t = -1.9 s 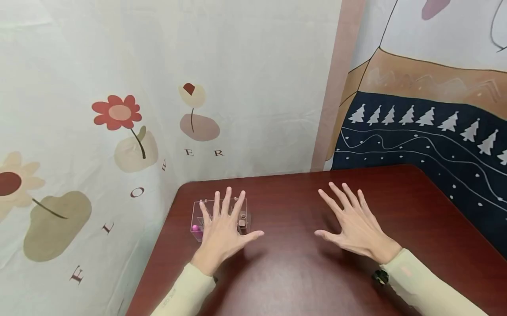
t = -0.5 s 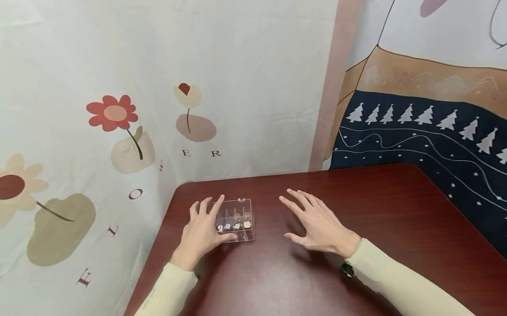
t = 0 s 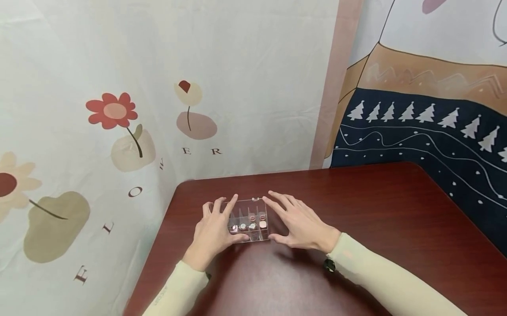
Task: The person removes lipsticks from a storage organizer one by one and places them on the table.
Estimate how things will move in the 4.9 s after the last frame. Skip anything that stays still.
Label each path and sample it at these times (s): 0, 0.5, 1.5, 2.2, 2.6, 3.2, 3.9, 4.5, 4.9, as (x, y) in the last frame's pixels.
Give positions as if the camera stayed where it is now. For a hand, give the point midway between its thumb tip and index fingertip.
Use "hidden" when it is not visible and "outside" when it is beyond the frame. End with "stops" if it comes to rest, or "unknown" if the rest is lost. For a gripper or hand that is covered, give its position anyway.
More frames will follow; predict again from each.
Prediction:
clear acrylic lipstick organizer: (241, 221) (257, 224) (282, 225) stops
clear-capped pink lipstick: (252, 218) (268, 221) (292, 219) (296, 220) (296, 220) (297, 220) (296, 219) (300, 213) (306, 202)
clear-capped rose lipstick: (262, 217) (278, 220) (303, 218) stops
brown lipstick with square gold top: (263, 226) (279, 230) (305, 228) hidden hidden hidden hidden (309, 228) (309, 228)
dark lipstick with round silver top: (253, 227) (268, 231) (294, 230) stops
left hand: (236, 217) (249, 219) (262, 222) stops
right hand: (259, 218) (264, 218) (290, 218) (292, 213) (288, 216) (288, 220) (288, 217) (293, 208) (302, 198)

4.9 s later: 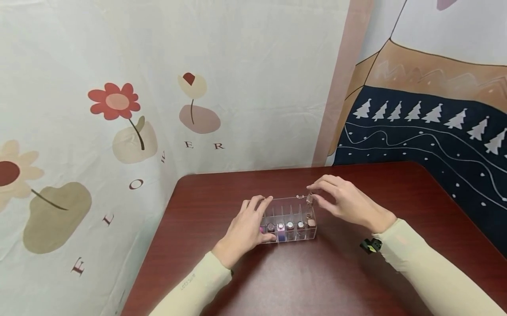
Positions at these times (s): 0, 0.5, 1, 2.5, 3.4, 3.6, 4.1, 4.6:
clear-capped pink lipstick: (310, 199) (320, 194) (325, 201) (330, 202) stops
right hand: (306, 195) (315, 191) (321, 195) (319, 197) (302, 213) stops

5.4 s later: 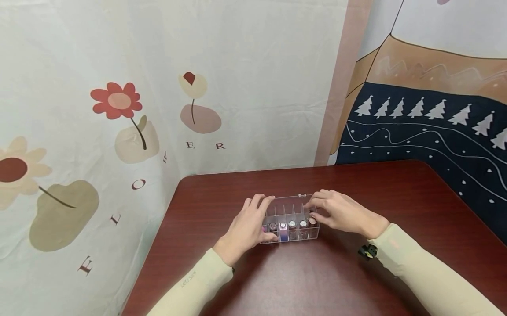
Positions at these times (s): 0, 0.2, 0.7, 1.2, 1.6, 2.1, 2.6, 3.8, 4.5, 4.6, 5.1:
clear-capped rose lipstick: (311, 213) (311, 213) (311, 213) (311, 211) (312, 208) (314, 203) (319, 199) (344, 200) stops
right hand: (303, 213) (302, 213) (304, 209) (306, 207) (308, 203) (312, 200) (317, 196) (340, 195) (342, 196) (342, 196) (338, 195)

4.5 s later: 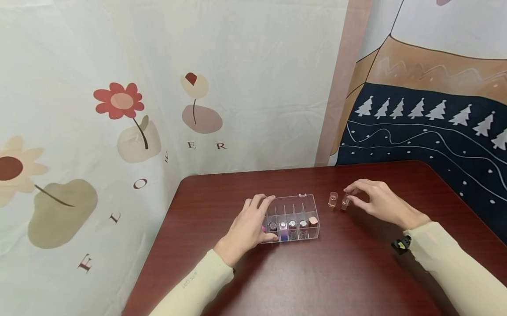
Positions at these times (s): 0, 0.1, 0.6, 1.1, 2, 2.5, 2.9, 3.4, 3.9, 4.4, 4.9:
brown lipstick with square gold top: (313, 223) (313, 223) (313, 223) (313, 223) (313, 223) (313, 223) (314, 221) (315, 215) (322, 207) (346, 199) (359, 197)
right hand: (342, 196) (342, 196) (338, 195) (333, 196) (305, 224) (305, 224) (307, 219) (311, 212) (317, 202) (340, 193) (353, 191)

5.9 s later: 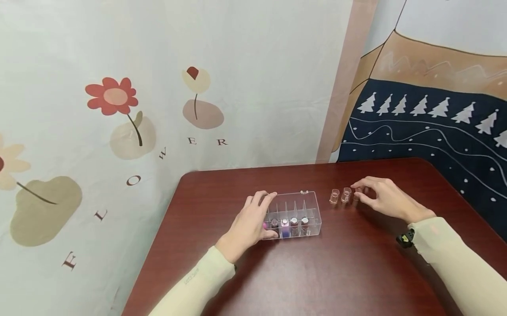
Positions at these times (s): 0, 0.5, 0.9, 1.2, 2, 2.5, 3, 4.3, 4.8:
right hand: (349, 192) (349, 191) (339, 192) (331, 196) (301, 217) (296, 223) stops

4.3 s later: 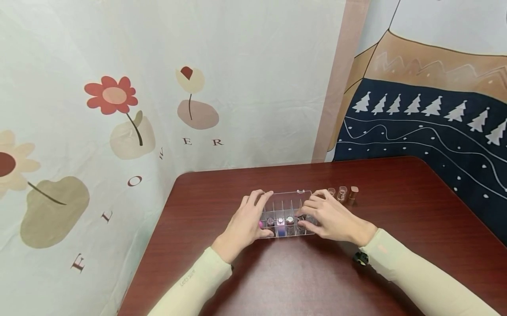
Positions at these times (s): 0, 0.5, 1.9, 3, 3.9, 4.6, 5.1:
dark lipstick with round silver top: (301, 219) (301, 220) (303, 216) (314, 209) (329, 204) (351, 201) (361, 200)
right hand: (292, 221) (293, 221) (297, 212) (308, 204) (327, 198) (348, 197) (359, 194)

